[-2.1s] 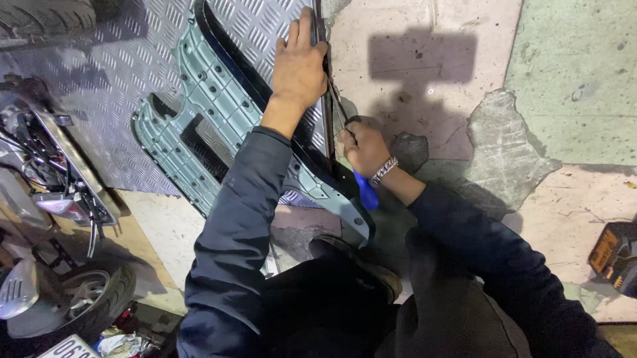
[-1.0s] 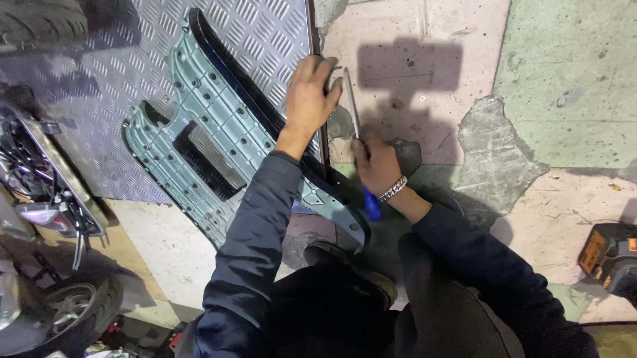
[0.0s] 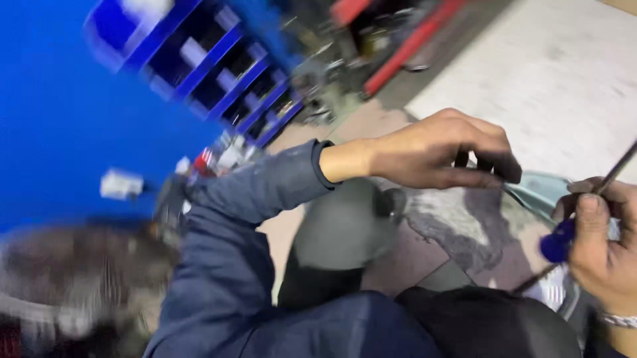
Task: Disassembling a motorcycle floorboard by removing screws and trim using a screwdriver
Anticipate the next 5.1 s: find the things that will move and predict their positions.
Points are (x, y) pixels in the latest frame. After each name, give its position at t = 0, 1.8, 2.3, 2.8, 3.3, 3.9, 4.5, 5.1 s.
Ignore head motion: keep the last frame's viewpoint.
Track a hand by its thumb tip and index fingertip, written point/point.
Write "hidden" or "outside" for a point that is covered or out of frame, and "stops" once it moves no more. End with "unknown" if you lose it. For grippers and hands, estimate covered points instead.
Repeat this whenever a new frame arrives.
blue-handled screwdriver: (595, 197) (534, 145) outside outside outside outside outside outside
green plastic motorcycle floorboard: (552, 197) (552, 197) (552, 197) (552, 197) outside outside outside outside
left hand: (494, 193)/(510, 184) (502, 179)/(544, 167) outside outside outside outside outside outside
right hand: (583, 194)/(587, 187) outside outside outside outside outside outside outside

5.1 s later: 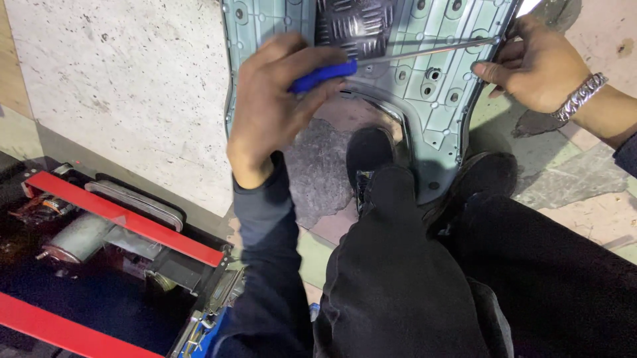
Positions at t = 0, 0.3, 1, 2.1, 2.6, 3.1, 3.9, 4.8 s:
blue-handled screwdriver: (386, 60) (406, 46) (398, 36) (365, 29) (364, 39) (356, 33) (360, 40) (363, 39)
green plastic motorcycle floorboard: (363, 50) (374, 56) (371, 0) (345, 8) stops
left hand: (348, 87)/(338, 57) (345, 39)/(356, 27) (366, 25)/(336, 36) (332, 34)/outside (310, 18)/(307, 13) (316, 41)/(301, 13) (317, 63)/(300, 37) (319, 57)/(300, 49)
right hand: (483, 72)/(498, 38) (485, 72)/(501, 38) (442, 87)/(463, 59) (441, 59)/(451, 32) (439, 58)/(446, 38) (437, 60)/(446, 40) (442, 58)/(448, 39) (441, 57)/(450, 36)

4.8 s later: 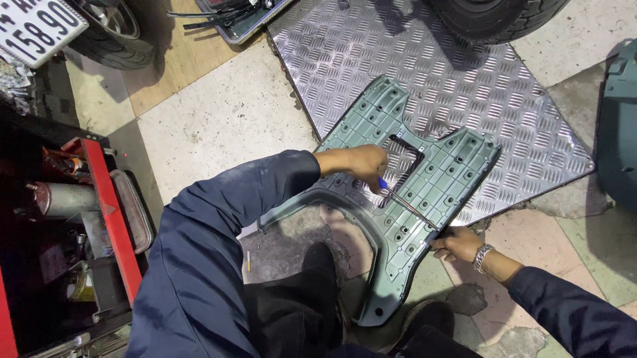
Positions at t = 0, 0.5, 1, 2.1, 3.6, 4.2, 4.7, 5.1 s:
blue-handled screwdriver: (405, 203) (404, 202) (401, 201) (389, 196) (519, 253) (575, 339) outside (519, 296)
green plastic motorcycle floorboard: (391, 188) (391, 188) (390, 189) (387, 189) (402, 194) stops
left hand: (379, 196)/(370, 187) (380, 193)/(370, 182) (389, 180)/(368, 174) (384, 189)/(372, 183) (440, 267)/(449, 268) (484, 278)/(486, 283) (536, 303)/(563, 287) (499, 269)/(505, 256)
right hand: (430, 245)/(437, 239) (430, 245)/(436, 239) (431, 249)/(435, 242) (419, 229)/(420, 214) (502, 288)/(506, 278) outside outside (539, 345)/(533, 340)

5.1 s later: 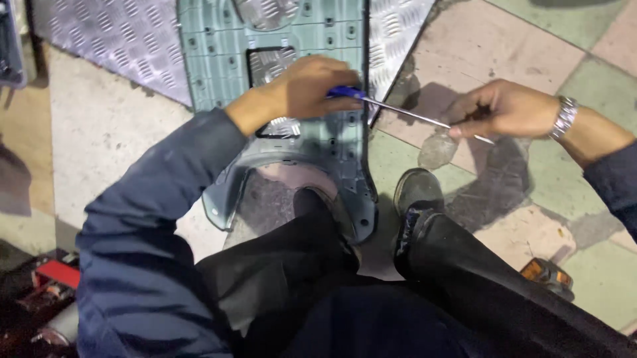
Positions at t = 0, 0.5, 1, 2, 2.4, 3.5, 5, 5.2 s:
blue-handled screwdriver: (403, 111) (272, 36) (278, 30) (265, 10) (276, 18) (276, 31) (223, 33) (223, 22)
green plastic motorcycle floorboard: (279, 99) (279, 101) (277, 102) (275, 104) (275, 107) (278, 110) (221, 169) (221, 169)
left hand: (357, 110)/(354, 92) (241, 58)/(229, 50) (249, 49)/(238, 40) (230, 6)/outside (228, 32)/(236, 10) (236, 2)/(235, 14) (281, 29)/(275, 21) (279, 20)/(272, 12)
right hand: (455, 134)/(452, 132) (362, 50)/(376, 35) (360, 52)/(367, 34) (359, 55)/(365, 39) (361, 59)/(364, 53) (360, 54)/(369, 8) (182, 38)/(172, 25) (173, 25)/(166, 18)

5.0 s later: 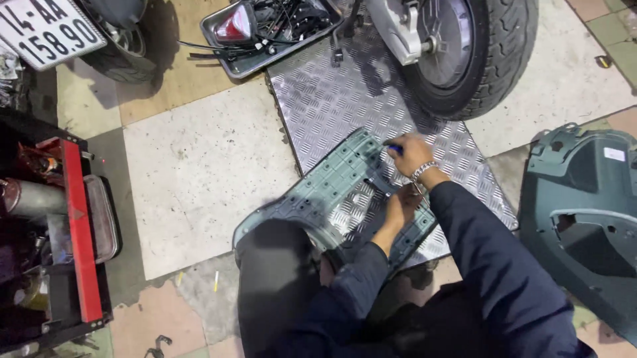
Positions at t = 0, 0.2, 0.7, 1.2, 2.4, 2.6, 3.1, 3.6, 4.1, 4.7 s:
left hand: (414, 189)/(415, 184) (420, 186)/(419, 180) (419, 192)/(418, 189) (418, 192)/(417, 192) (425, 198)/(418, 199) (426, 197)/(420, 198) (423, 198)/(424, 196) (425, 195)/(423, 193) (426, 194)/(424, 196) (433, 192)/(423, 196)
right hand: (389, 151)/(389, 143) (393, 145)/(391, 139) (389, 146)/(389, 140) (394, 149)/(393, 139) (389, 150)/(393, 142) (395, 147)/(397, 144) (390, 148)/(393, 138) (391, 146)/(394, 136) (397, 142)/(395, 137) (391, 153)/(403, 138)

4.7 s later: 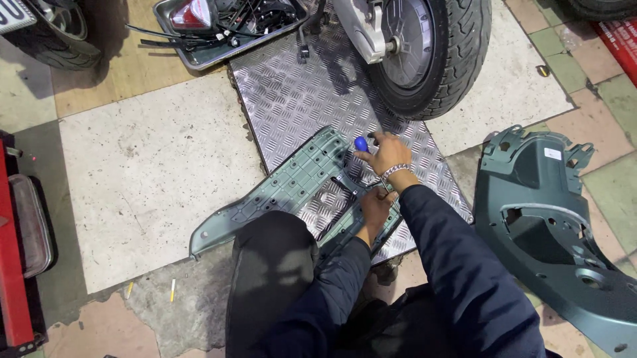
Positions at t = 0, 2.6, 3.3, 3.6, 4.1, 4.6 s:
blue-handled screwdriver: (376, 169) (455, 303) (460, 281) (465, 280) (464, 277) (460, 276)
green plastic motorcycle floorboard: (313, 208) (313, 208) (321, 229) (329, 229) (321, 209) (313, 194)
left hand: (397, 193)/(388, 197) (396, 318)/(401, 312) (387, 277)/(369, 228) (396, 277)/(382, 229) (362, 274)/(377, 220) (381, 230)/(377, 187)
right hand: (360, 153)/(372, 140) (461, 297)/(458, 298) (460, 278)/(462, 277) (462, 281)/(464, 280) (469, 274)/(473, 270) (462, 272)/(467, 267)

